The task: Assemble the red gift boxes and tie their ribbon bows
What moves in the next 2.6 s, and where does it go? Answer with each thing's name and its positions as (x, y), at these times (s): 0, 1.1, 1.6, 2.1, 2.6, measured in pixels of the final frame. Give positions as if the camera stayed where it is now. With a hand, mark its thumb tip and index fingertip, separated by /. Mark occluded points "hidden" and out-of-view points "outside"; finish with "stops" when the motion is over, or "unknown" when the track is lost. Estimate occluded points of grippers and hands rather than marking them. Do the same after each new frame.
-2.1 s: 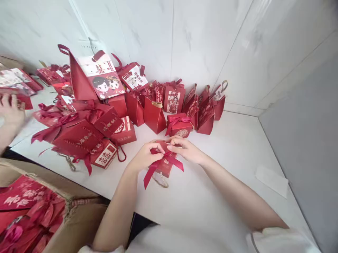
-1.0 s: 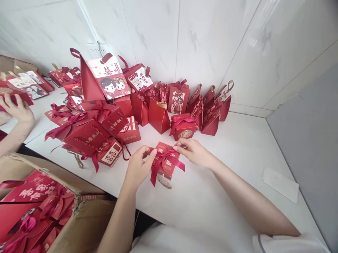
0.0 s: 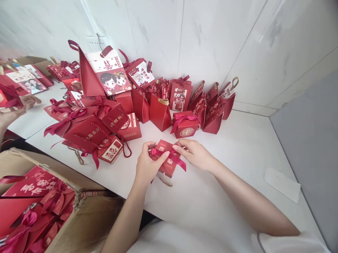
left hand: (167, 152)/(157, 145) (166, 153)/(158, 147) (165, 154)/(162, 145) (154, 145)/(153, 150) (145, 146)/(145, 146)
right hand: (174, 146)/(181, 155) (175, 143)/(180, 149) (175, 143)/(180, 148) (178, 138)/(183, 148) (179, 138)/(180, 149)

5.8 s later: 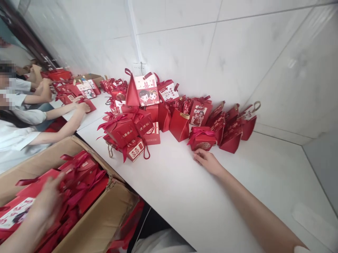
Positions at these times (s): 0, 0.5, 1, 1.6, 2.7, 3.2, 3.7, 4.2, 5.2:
hexagonal red gift box with gold emblem and ribbon bow: (202, 139) (200, 137) (187, 148) (191, 160) (188, 161) stops
right hand: (194, 154)/(196, 158) (199, 127)/(199, 124) (198, 134)/(197, 131) (192, 143)/(188, 142) (194, 169)/(201, 191) (190, 184)/(196, 198) (212, 179)/(223, 187) (203, 147)/(196, 154) (211, 180)/(208, 178)

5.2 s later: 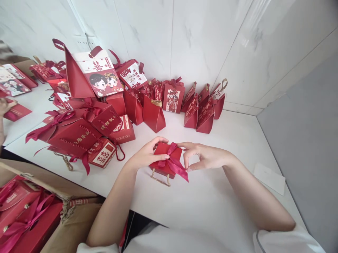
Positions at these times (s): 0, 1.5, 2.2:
left hand: (168, 154)/(167, 142) (154, 159)/(149, 168) (153, 153)/(148, 162)
right hand: (190, 173)/(187, 171) (164, 159)/(165, 159) (163, 158)/(163, 161)

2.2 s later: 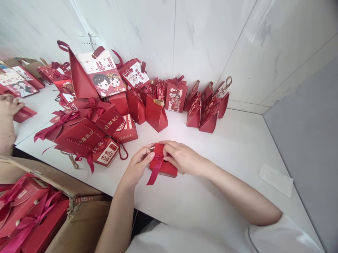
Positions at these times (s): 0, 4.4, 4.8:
left hand: (155, 152)/(151, 161) (31, 222)/(12, 223) (21, 207)/outside
right hand: (165, 157)/(166, 160) (152, 234)/(147, 240) (151, 238)/(146, 242)

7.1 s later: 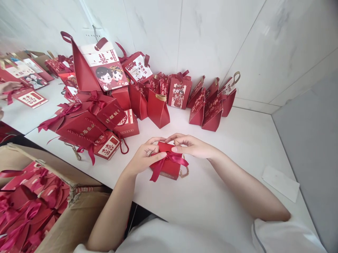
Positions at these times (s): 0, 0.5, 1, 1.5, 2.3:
left hand: (166, 153)/(153, 161) (164, 150)/(161, 160) (165, 151)/(155, 160) (162, 149)/(152, 159) (154, 143)/(157, 154)
right hand: (173, 151)/(184, 154) (174, 147)/(177, 156) (176, 152)/(180, 157) (176, 151)/(181, 156) (174, 140)/(173, 150)

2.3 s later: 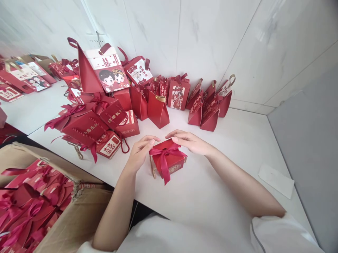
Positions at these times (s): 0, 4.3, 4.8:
hexagonal red gift box with gold emblem and ribbon bow: (168, 158) (159, 142) (159, 142)
left hand: (154, 141)/(157, 151) (97, 146)/(111, 145) (149, 146)/(146, 149)

